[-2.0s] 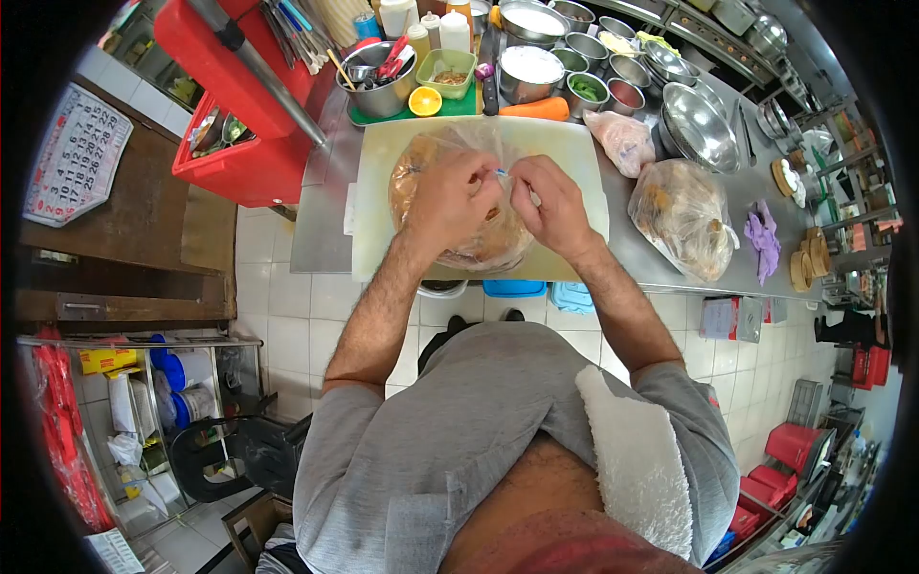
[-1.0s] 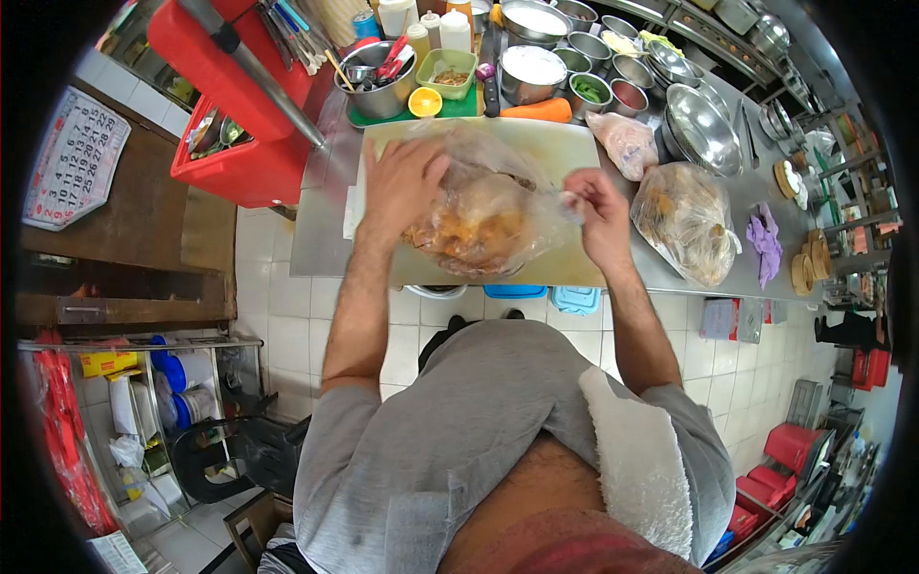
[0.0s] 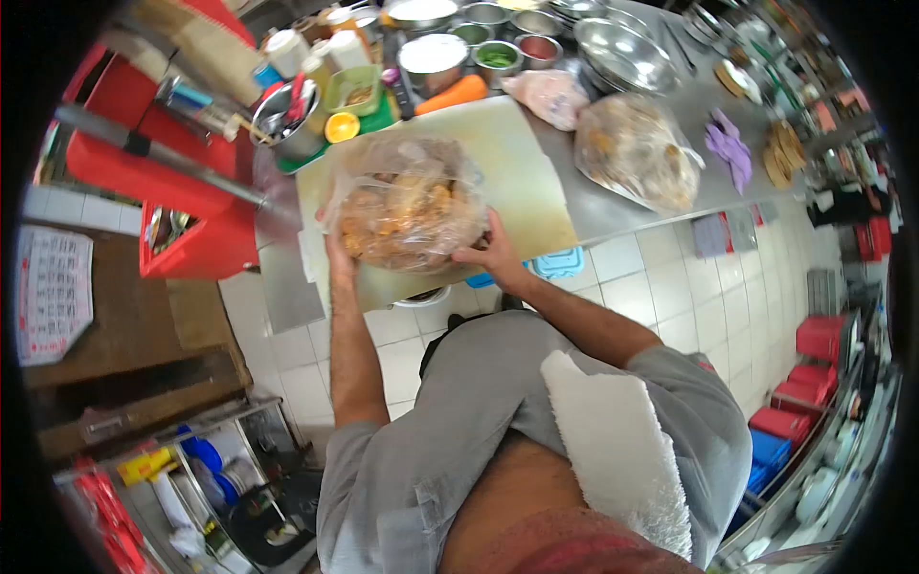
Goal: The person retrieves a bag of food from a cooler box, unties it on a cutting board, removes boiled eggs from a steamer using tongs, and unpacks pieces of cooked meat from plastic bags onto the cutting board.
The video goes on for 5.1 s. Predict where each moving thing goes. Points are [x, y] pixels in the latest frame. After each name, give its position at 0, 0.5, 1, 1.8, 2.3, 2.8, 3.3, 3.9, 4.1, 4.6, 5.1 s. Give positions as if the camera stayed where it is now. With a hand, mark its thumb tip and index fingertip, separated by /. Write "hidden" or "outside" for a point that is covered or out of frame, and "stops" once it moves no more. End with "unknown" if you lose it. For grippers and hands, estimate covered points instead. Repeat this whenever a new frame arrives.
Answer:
clear plastic bag with blue print: [408, 201] [473, 141] [476, 133] [467, 115] [443, 89] [408, 84] [394, 88] [376, 84] [353, 99] [296, 73] [259, 250]
heap of cooked meat pieces: [408, 212] [473, 146] [477, 138] [439, 145] [439, 145] [439, 145] [439, 145] [439, 145] [439, 145] [439, 145] [419, 143]
left hand: [333, 218]/[342, 207] [436, 169]/[396, 143] [392, 121]/[400, 133] [484, 104]/[475, 113] [379, 15]/[373, 10] outside/[343, 5] [380, 137]/[365, 130] [405, 147]/[366, 136] [414, 116]/[400, 111] [304, 101]/[308, 92] [252, 266]/[251, 250]
right hand: [457, 256]/[474, 206] [548, 154]/[550, 150] [547, 122]/[541, 125] [505, 181]/[526, 148] [451, 230]/[438, 202] [454, 191]/[453, 158] [432, 83]/[443, 64] [418, 19]/[415, 28] [397, 98]/[398, 99] [491, 190]/[507, 151] [382, 203]/[374, 179]

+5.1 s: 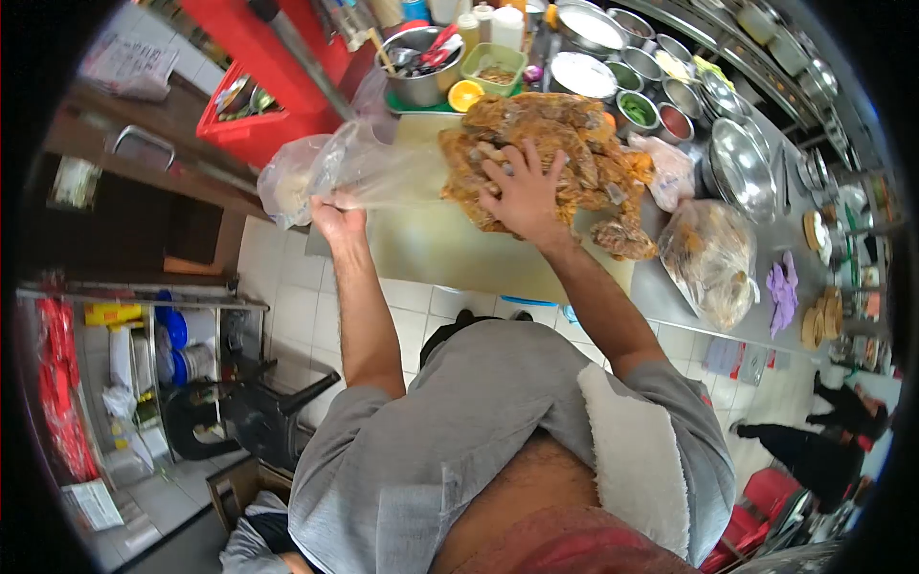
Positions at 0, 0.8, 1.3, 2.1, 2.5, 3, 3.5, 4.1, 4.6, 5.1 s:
clear plastic bag with blue print: [337, 172] [363, 328] [446, 409] [474, 510] [441, 517] [441, 522] [454, 527] [472, 540] [449, 554] [393, 465]
left hand: [323, 184]/[328, 168] [329, 353]/[337, 346] [430, 416]/[388, 427] [450, 501]/[441, 504] [417, 564]/[427, 564] [418, 573]/[403, 561] outside [434, 561]/[438, 557] [413, 534]/[400, 523] [277, 522]/[246, 477]
right hand: [484, 193]/[488, 166] [418, 279]/[413, 261] [412, 384]/[397, 382] [449, 533]/[442, 537] [430, 455]/[420, 451] [433, 457]/[419, 439] [460, 478]/[432, 481] [467, 536]/[444, 528] [487, 436]/[472, 418] [487, 233]/[482, 191]

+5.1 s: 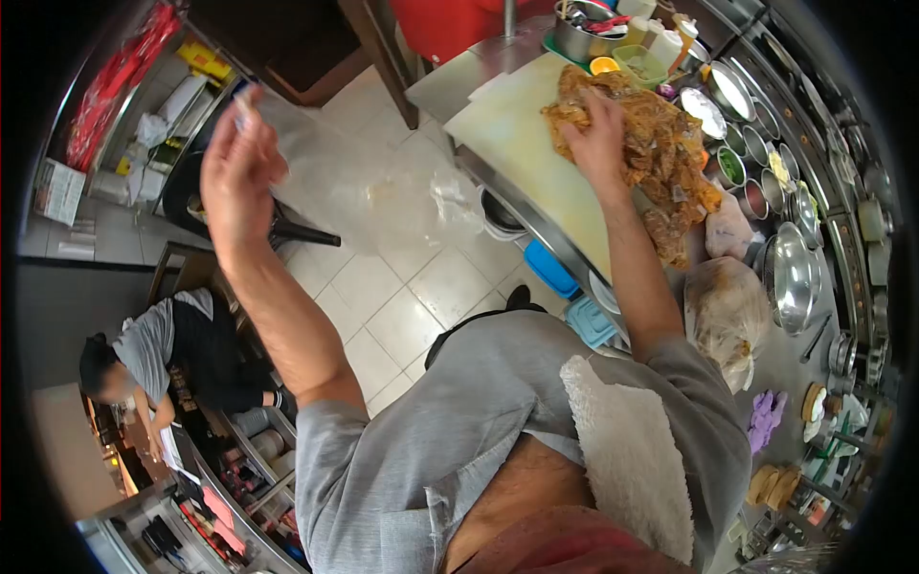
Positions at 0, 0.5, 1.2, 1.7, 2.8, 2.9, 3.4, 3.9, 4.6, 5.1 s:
clear plastic bag with blue print: [373, 179] [512, 38] [487, 38] [503, 48] [493, 22] [492, 8] [504, 22] [527, 36] [537, 57] [531, 37]
heap of cooked meat pieces: [643, 148] [646, 147] [634, 145] [644, 156] [657, 135] stops
large chunk of cooked meat: hidden hidden hidden [602, 140] [535, 66] [512, 83] [535, 83] stops
brown cooked meat piece: hidden hidden [560, 122] [560, 122] [560, 122] [560, 122] [560, 122] [560, 128] [557, 125] [618, 132]
left hand: [251, 114]/[263, 91] outside [423, 2]/outside [432, 4]/outside [474, 2]/outside outside [462, 11]/outside [477, 15]/[496, 7] [463, 6]/outside [458, 5]/outside
right hand: [565, 127]/[582, 93] [572, 127]/[569, 116] [627, 120]/[639, 117] [599, 153]/[596, 108] [573, 46]/[568, 36] [543, 53]/[538, 49] [543, 78]/[548, 58] [546, 154]/[559, 117] [537, 136]/[550, 134] [610, 136]/[621, 130]

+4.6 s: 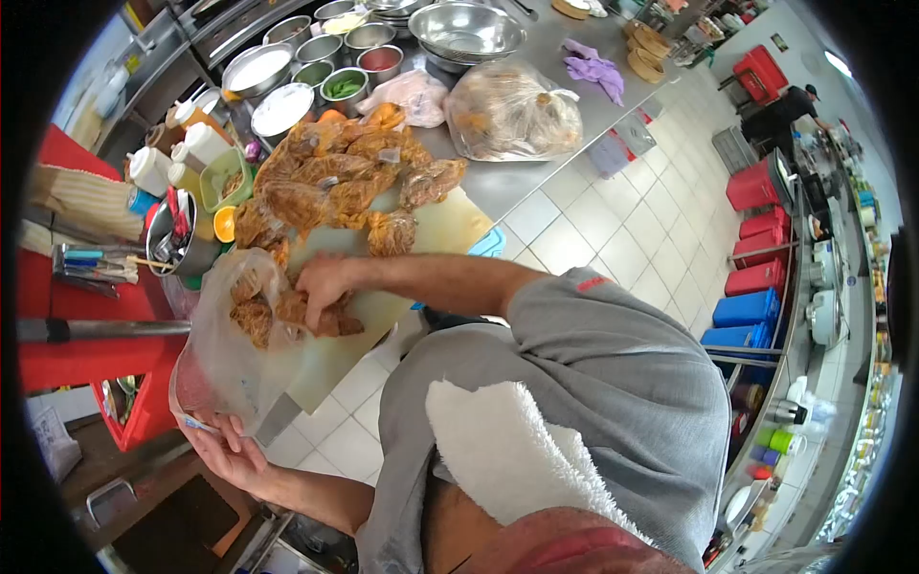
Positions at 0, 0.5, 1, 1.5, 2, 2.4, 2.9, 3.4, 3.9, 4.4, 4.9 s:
clear plastic bag with blue print: [241, 337] [220, 348] [179, 400] [205, 390] [206, 388] [206, 387] [193, 405] [196, 381] [198, 366] [197, 365] [190, 390]
brown cooked meat piece: [316, 311] [335, 253] [225, 372] hidden hidden hidden hidden hidden hidden hidden hidden
flat cooked meat piece: [256, 225] [256, 225] [256, 225] [247, 224] [239, 220] [278, 224] [263, 331] hidden hidden hidden hidden
handful of cooked meat strips: hidden hidden hidden hidden hidden hidden hidden [317, 217] [356, 224] [336, 263] [218, 379]
left hand: [196, 431]/[176, 397] [199, 440]/[171, 406] [178, 472]/[135, 413] [196, 454]/[156, 412] [200, 456]/[165, 421] [193, 448]/[159, 416] [190, 464]/[153, 415] [192, 466]/[162, 411] [192, 448]/[165, 396] [191, 446]/[166, 392] [186, 478]/[151, 411]
right hand: [325, 330]/[317, 310] [331, 254]/[320, 236] [252, 362]/[234, 351] [243, 229]/[235, 205] [253, 234]/[251, 214] [294, 234]/[288, 216] [263, 335]/[250, 328] [325, 225]/[300, 209] [372, 263]/[369, 233] [359, 284]/[344, 252] [245, 384]/[224, 371]

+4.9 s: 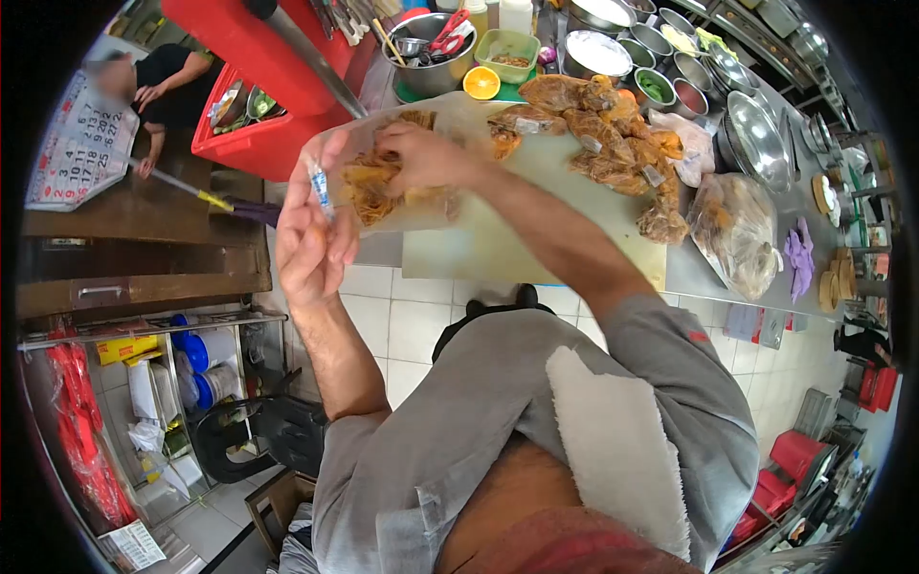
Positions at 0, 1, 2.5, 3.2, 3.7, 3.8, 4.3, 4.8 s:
clear plastic bag with blue print: [405, 165] [423, 154] [406, 152] [428, 153] [414, 161] [405, 164] [401, 177] [396, 164]
dark cooked meat piece: [610, 172] [610, 172] [610, 172] [574, 206] [574, 194] [574, 196] [401, 181] hidden
left hand: [309, 229]/[321, 139] [330, 215]/[330, 145] [327, 189]/[323, 123] [354, 179]/[352, 120] [334, 196]/[339, 133] [329, 193]/[333, 133] [328, 203]/[337, 131] [254, 172]/[291, 114]
right hand: [398, 207]/[386, 178] [581, 111]/[588, 77] [385, 177]/[354, 143] [573, 213]/[581, 193] [585, 200]/[587, 192] [583, 202]/[587, 196] [398, 166]/[395, 160] [514, 157]/[519, 141]

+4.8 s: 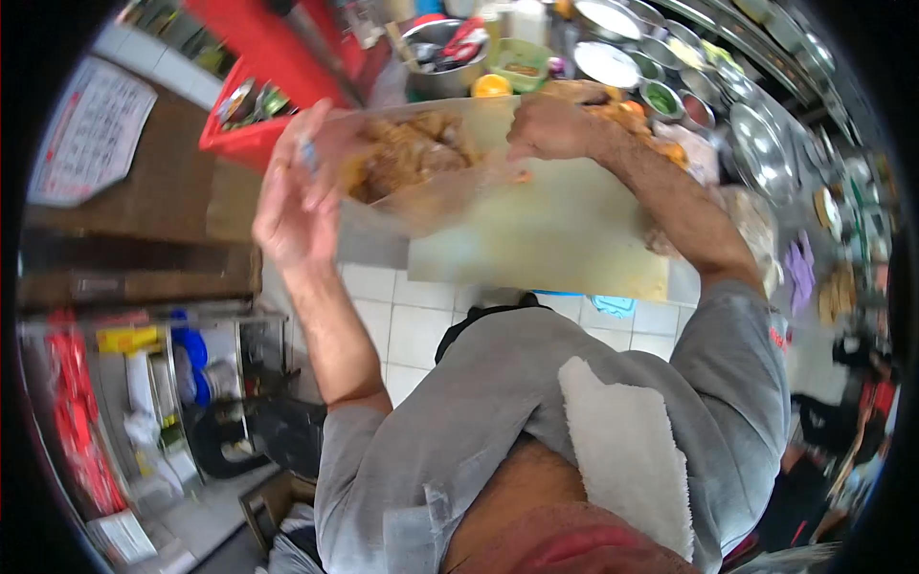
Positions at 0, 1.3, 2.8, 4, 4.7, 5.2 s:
clear plastic bag with blue print: [409, 165] [451, 167] [437, 154] [409, 163] [592, 123] [652, 177]
long cooked meat piece: [574, 93] [574, 93] [564, 98] [427, 146] hidden hidden
left hand: [273, 163]/[311, 110] [329, 192]/[343, 132] [294, 188]/[309, 137] [272, 134]/[305, 98] [652, 19]/outside [676, 209]/[667, 167]
right hand: [523, 164]/[528, 149] [602, 222]/[606, 204] [569, 102]/[558, 83] [521, 104]/[530, 86] outside [776, 219]/[779, 196]

